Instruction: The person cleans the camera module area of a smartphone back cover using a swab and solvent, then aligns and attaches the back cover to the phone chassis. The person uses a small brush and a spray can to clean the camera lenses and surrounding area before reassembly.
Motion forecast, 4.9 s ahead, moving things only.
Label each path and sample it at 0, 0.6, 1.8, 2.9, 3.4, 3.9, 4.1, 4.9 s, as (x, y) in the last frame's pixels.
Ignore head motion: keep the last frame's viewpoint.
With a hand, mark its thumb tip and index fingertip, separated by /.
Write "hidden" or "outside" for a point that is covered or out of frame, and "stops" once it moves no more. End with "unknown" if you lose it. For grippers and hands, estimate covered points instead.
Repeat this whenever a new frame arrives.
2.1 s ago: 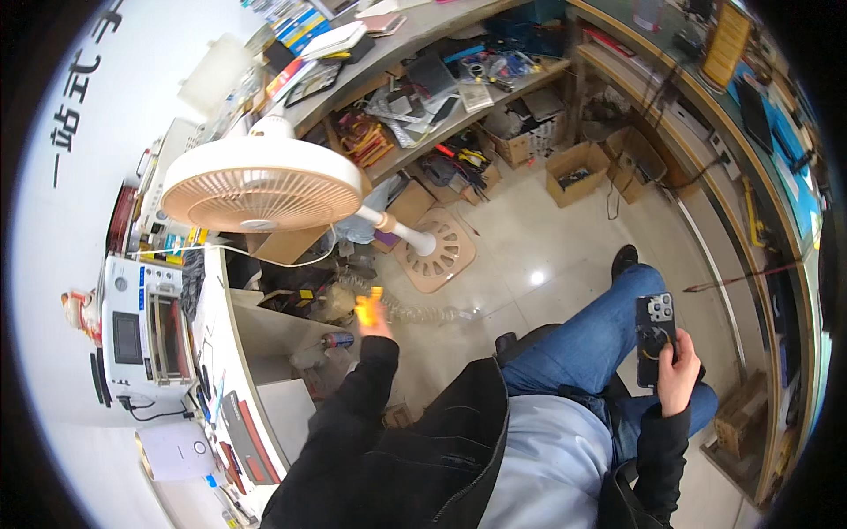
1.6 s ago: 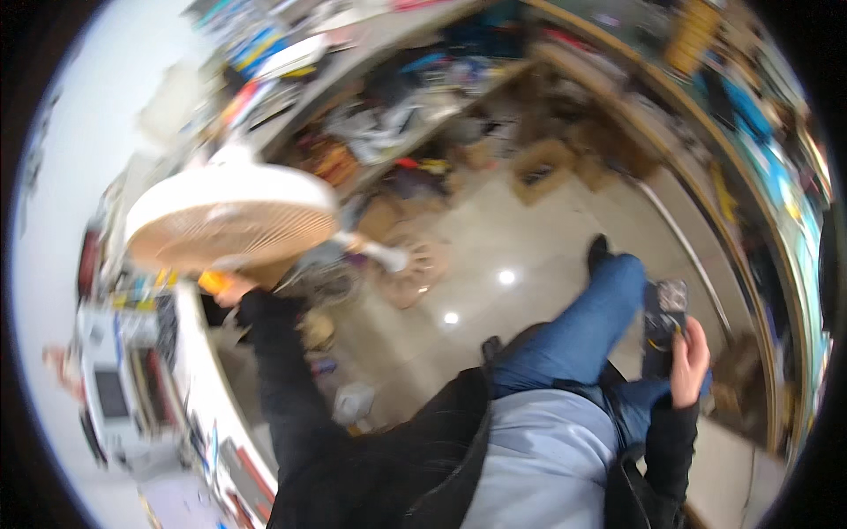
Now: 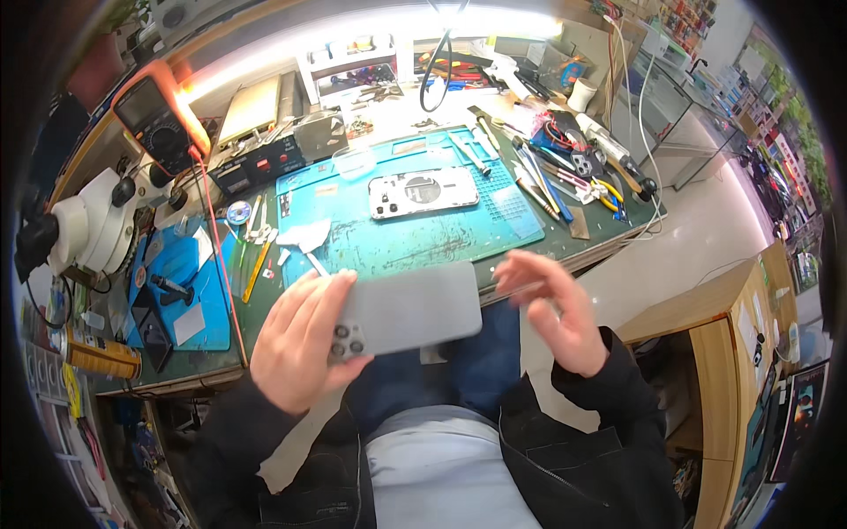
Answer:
silver phone back cover with black inner side: (404, 311) (427, 220) (428, 226) (532, 179) (415, 142) (407, 154) (399, 160) (388, 178)
open phone chassis: (423, 193) (423, 193) (423, 193) (428, 212) (402, 221) stops
left hand: (367, 362)/(360, 298) (398, 273)/(379, 169) (392, 294)/(361, 184) (421, 241)/(423, 167) (355, 211)/(342, 182) (350, 196)/(350, 179) (349, 194)/(346, 157) (333, 205)/(348, 188)
right hand: (500, 321)/(479, 291) (471, 251)/(444, 195) (471, 254)/(445, 209) (565, 178)/(530, 190) (441, 136)/(427, 150) (437, 137)/(422, 147) (429, 141)/(415, 154) (410, 166)/(410, 156)

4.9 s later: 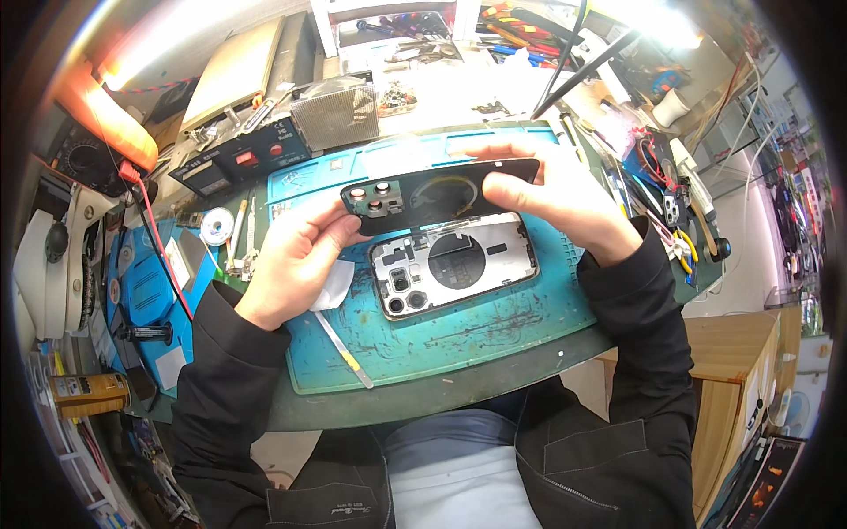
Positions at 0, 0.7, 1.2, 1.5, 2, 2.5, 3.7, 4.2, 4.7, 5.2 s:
silver phone back cover with black inner side: (439, 196) (435, 192) (437, 190) (436, 187) (435, 188) (435, 188) (446, 208) (448, 214) stops
left hand: (352, 227)/(375, 199) (369, 231)/(377, 194) (367, 239)/(379, 182) (370, 232)/(378, 178) (368, 228)/(380, 184) (368, 226)/(380, 184) (379, 240)/(390, 206) (376, 245)/(390, 213) stops
right hand: (481, 193)/(473, 161) (487, 196)/(479, 157) (488, 190)/(482, 148) (487, 189)/(480, 137) (488, 188)/(479, 137) (487, 186)/(479, 136) (472, 261)/(443, 239) (473, 271)/(446, 249) stops

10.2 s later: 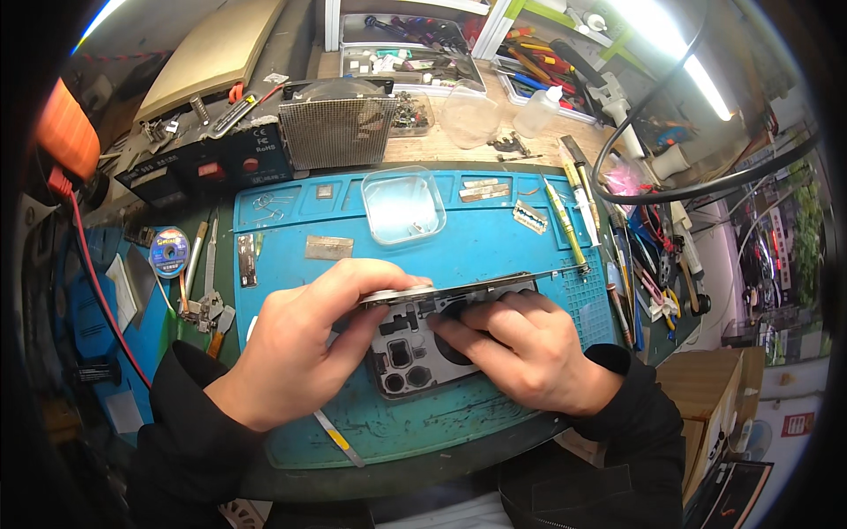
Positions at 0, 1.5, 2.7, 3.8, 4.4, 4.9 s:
right hand: (471, 345)/(448, 321) (474, 343)/(447, 319) (483, 335)/(458, 319) (469, 331)/(447, 308) (463, 331)/(436, 311) (461, 332)/(412, 310)

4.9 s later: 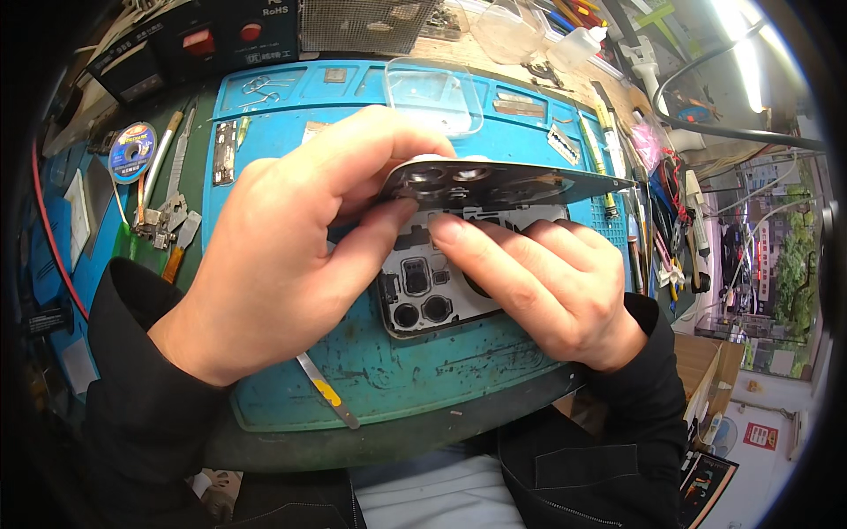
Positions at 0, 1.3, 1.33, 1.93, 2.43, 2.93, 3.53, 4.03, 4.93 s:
silver phone back cover with black inner side: (500, 185) (499, 185) (499, 185) (498, 188) (497, 185) (497, 172) (451, 130) (457, 131) (471, 141)
left hand: (386, 209)/(432, 162) (385, 211)/(434, 160) (384, 210)/(434, 160) (386, 210)/(435, 164) (384, 213)/(434, 161) (389, 203)/(422, 121) (327, 167)/(344, 88) (353, 173)/(369, 91) (348, 177)/(372, 93)
right hand: (486, 261)/(441, 219) (498, 262)/(477, 217) (499, 262)/(477, 217) (491, 255)/(470, 218) (490, 256)/(469, 218) (599, 193)/(658, 124) (606, 170)/(657, 121) (517, 234)/(533, 195) (495, 227)/(464, 191)

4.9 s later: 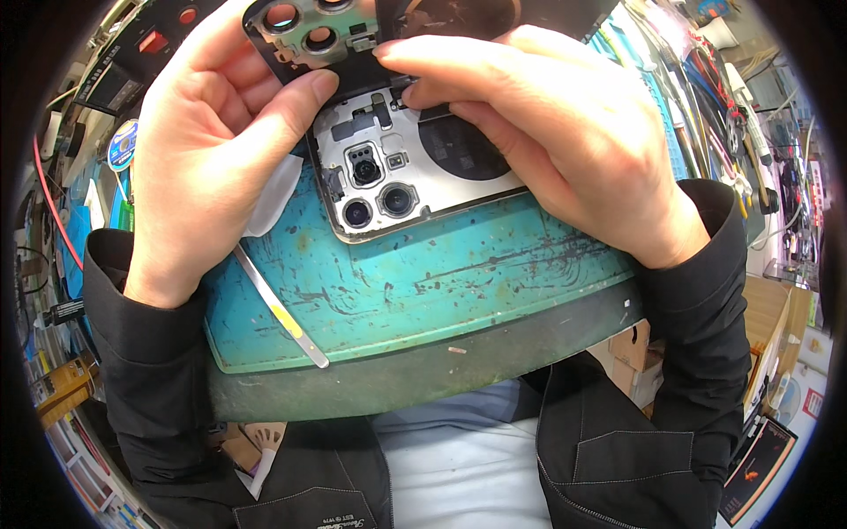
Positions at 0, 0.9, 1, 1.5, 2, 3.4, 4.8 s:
silver phone back cover with black inner side: (421, 24) (425, 23) (426, 22) (428, 22) (430, 23) (433, 27) (437, 32)
left hand: (294, 93)/(298, 14) (295, 102)/(293, 22) (296, 102)/(295, 20) (300, 104)/(299, 19) (300, 101)/(301, 16) (312, 103)/(313, 19) (343, 99)/(357, 2)
right hand: (468, 98)/(382, 49) (465, 111)/(377, 54) (465, 111)/(378, 54) (480, 111)/(404, 55) (483, 118)/(408, 62) (488, 122)/(411, 67) (489, 145)/(410, 82)

